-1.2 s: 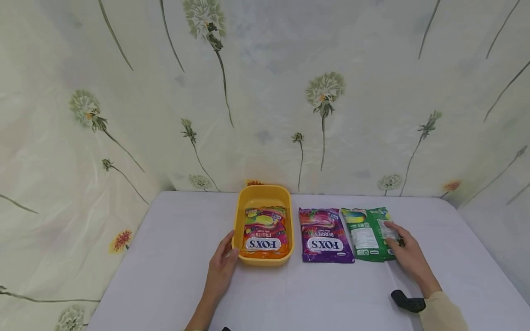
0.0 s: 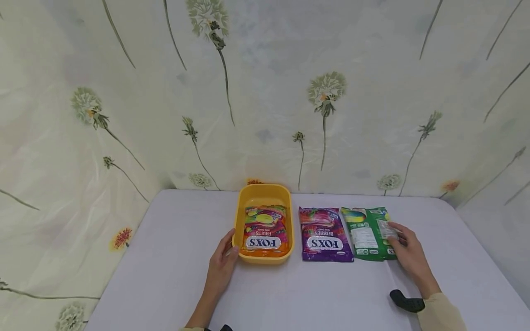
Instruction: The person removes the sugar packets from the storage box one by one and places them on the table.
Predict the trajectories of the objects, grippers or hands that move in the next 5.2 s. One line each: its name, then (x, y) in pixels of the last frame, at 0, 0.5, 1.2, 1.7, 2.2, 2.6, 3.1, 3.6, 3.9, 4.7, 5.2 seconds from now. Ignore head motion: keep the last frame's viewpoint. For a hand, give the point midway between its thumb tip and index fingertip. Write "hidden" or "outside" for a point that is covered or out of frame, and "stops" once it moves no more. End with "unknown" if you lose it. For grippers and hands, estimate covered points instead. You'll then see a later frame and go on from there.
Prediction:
right hand: (396, 226) (402, 223) (391, 219) (378, 219) (372, 217) (366, 217) (360, 218) (352, 218) (346, 218) (333, 219) (328, 220)

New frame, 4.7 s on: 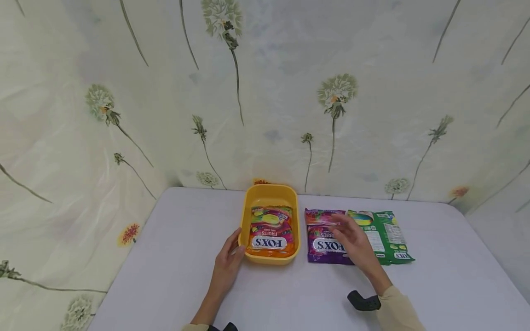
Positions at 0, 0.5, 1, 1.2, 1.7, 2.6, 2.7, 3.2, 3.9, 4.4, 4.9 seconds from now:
right hand: (340, 221) (335, 222) (332, 223) (329, 225) (321, 225) (305, 228) (303, 228) (294, 231) (283, 222) (283, 224) (281, 229)

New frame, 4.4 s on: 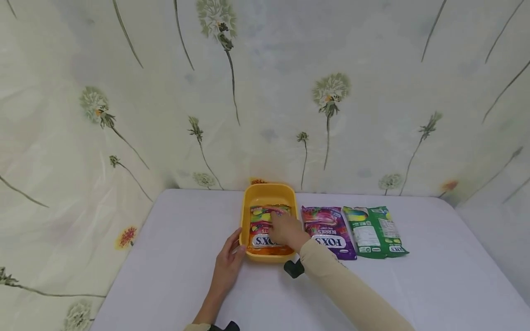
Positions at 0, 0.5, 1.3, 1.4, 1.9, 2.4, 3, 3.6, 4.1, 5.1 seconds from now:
right hand: (280, 222) (279, 227) (275, 225) (278, 223) (282, 214) (277, 214) (274, 220) (277, 217) (282, 213) (292, 215)

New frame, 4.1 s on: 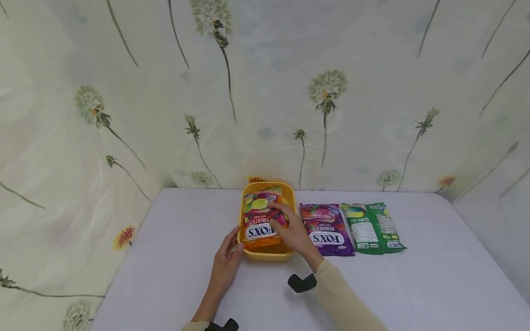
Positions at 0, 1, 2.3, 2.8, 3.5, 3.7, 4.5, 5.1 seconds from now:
orange Fox's Fruits candy packet: (263, 219) (271, 220) (278, 223) (283, 226) (287, 230) (287, 232) (292, 238) (296, 241)
right hand: (279, 211) (290, 213) (297, 217) (303, 219) (306, 223) (307, 224) (312, 229) (316, 233)

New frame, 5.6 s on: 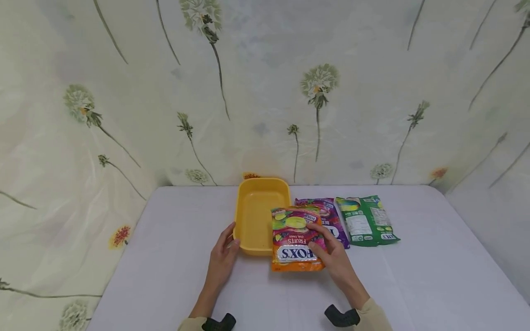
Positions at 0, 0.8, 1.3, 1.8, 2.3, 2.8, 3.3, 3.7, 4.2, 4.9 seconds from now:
orange Fox's Fruits candy packet: (296, 238) (305, 245) (309, 247) (315, 250) (321, 255) (326, 263) (328, 272) (329, 275) (331, 277) (333, 278)
right hand: (317, 230) (325, 236) (329, 239) (335, 241) (341, 244) (345, 252) (347, 259) (346, 261) (350, 263) (375, 256)

